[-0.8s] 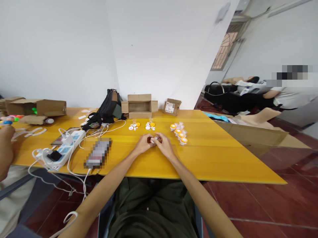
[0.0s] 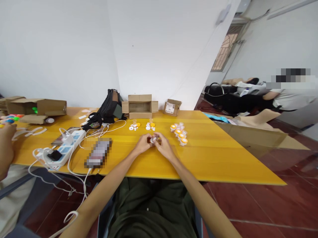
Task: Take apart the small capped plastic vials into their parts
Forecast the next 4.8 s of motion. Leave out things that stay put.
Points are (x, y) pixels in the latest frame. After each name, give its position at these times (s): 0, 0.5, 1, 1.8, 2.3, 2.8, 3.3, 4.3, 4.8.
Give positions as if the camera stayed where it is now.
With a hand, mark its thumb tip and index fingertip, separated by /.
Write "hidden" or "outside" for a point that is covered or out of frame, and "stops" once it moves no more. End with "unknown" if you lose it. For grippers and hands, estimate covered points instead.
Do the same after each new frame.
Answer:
white round plastic disc: (153, 140) (153, 140) (153, 140) (149, 136) (146, 132) (147, 129) (154, 137) (155, 141) (155, 141)
small white plastic nozzle: hidden hidden hidden (150, 133) (147, 129) (148, 125) (157, 134) (157, 141) (157, 140)
clear plastic vial shell: (155, 139) (155, 139) (155, 138) hidden hidden hidden hidden (138, 139) (138, 139)
left hand: (154, 144)/(154, 141) (153, 144)/(153, 141) (154, 144)/(153, 141) (153, 139)/(149, 135) (149, 135)/(145, 132) (150, 132)/(146, 127) (158, 139)/(154, 136) (154, 145)/(156, 142) (155, 144)/(157, 142)
right hand: (153, 140)/(152, 135) (152, 140)/(152, 134) (153, 140)/(152, 134) (153, 137)/(155, 133) (147, 147)/(147, 144) (141, 144)/(141, 138) (157, 133)/(155, 134) (155, 142)/(154, 142) (155, 140)/(154, 142)

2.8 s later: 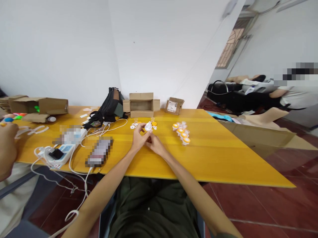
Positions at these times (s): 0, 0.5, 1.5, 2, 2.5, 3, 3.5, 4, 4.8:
orange plastic cap: hidden hidden hidden (154, 140) (155, 138) (154, 138) (151, 140) (147, 144) hidden
white round plastic disc: (148, 128) (155, 136) (156, 140) (156, 140) (157, 138) (156, 138) (153, 140) (149, 144) (147, 144)
small white plastic nozzle: (150, 124) (158, 133) (158, 140) (159, 139) (160, 136) (159, 137) (156, 138) (153, 143) (156, 138)
left hand: (151, 131)/(147, 126) (159, 138)/(155, 135) (156, 144)/(158, 141) (157, 143)/(158, 141) (157, 141)/(160, 136) (143, 143)/(145, 134) (147, 144)/(149, 134) (152, 147)/(152, 145) (150, 149)/(149, 144)
right hand: (142, 143)/(143, 137) (159, 132)/(156, 133) (157, 141)/(155, 141) (156, 139)/(156, 141) (157, 138)/(156, 139) (155, 138)/(156, 139) (153, 140)/(153, 141) (149, 145)/(150, 145) (153, 140)/(151, 136)

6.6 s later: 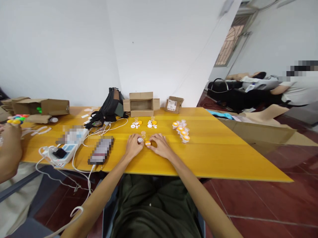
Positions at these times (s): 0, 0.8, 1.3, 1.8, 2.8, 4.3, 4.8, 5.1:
left hand: (140, 142)/(142, 141) (142, 144)/(143, 134) (144, 140)/(146, 134) (150, 138)/(152, 140) (152, 138)/(153, 137) (149, 136)/(152, 137) (148, 136)/(151, 135) (145, 135)/(149, 133)
right hand: (147, 146)/(147, 144) (155, 139)/(153, 140) (151, 137)/(152, 138) (150, 137)/(150, 135) (153, 135)/(152, 136) (153, 134)/(156, 137) stops

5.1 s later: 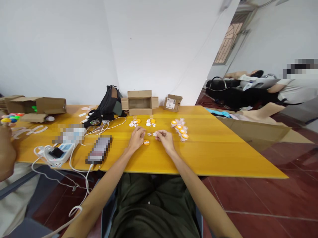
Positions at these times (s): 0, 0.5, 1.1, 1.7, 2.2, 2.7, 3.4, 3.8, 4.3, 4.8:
small white plastic nozzle: (155, 134) (151, 133) (150, 134) (149, 133) (149, 133) (150, 133) (148, 133) (148, 134) (148, 137) (148, 137)
left hand: (143, 133)/(147, 132) (143, 132)/(146, 129) (148, 135)/(151, 135) (149, 135)/(151, 133) (150, 135)/(152, 132) (150, 134)/(152, 133) (146, 134)/(150, 134) (146, 136)/(151, 133) (142, 132)/(145, 129) (140, 131)/(142, 129)
right hand: (154, 131)/(155, 134) (150, 133)/(150, 133) (150, 130)/(151, 135) (150, 131)/(150, 136) (150, 130)/(152, 138) (151, 130)/(151, 139) (153, 129)/(154, 138) (152, 133)/(152, 137) (152, 136)/(151, 136) (146, 137)/(144, 131)

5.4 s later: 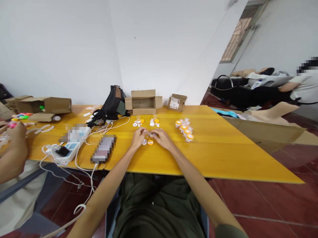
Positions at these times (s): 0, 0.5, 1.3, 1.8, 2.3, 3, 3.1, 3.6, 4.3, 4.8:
left hand: (145, 131)/(147, 131) (143, 138)/(144, 133) (147, 136)/(150, 134) (149, 139)/(152, 139) (149, 142)/(153, 143) (151, 144)/(152, 144) (152, 143)/(152, 144) (148, 138)/(150, 139) (145, 141)/(151, 139) (146, 145)/(150, 141)
right hand: (151, 136)/(148, 135) (149, 144)/(147, 140) (150, 141)/(150, 139) (151, 141)/(150, 139) (150, 144)/(151, 141) (150, 146)/(150, 143) (150, 146)/(150, 142) (150, 148)/(150, 143) (154, 144)/(153, 145) (150, 146)/(152, 146)

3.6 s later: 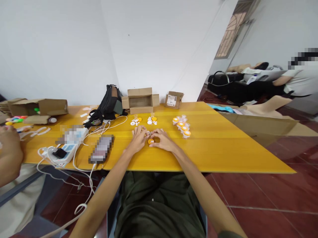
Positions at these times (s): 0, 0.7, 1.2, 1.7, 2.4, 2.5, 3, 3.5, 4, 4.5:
left hand: (146, 137)/(148, 137) (144, 140)/(149, 138) (144, 143)/(148, 139) (144, 143)/(147, 140) (142, 143)/(146, 141) (142, 143)/(146, 141) (143, 143)/(146, 141) (145, 139)/(148, 139) (145, 136)/(149, 137) (149, 140)/(150, 136)
right hand: (148, 147)/(149, 141) (152, 142)/(151, 144) (149, 144)/(151, 144) (150, 142)/(151, 143) (151, 142)/(151, 143) (150, 141)/(151, 142) (153, 137)/(153, 139) (149, 139)/(151, 139) (148, 142)/(148, 143) (150, 136)/(150, 137)

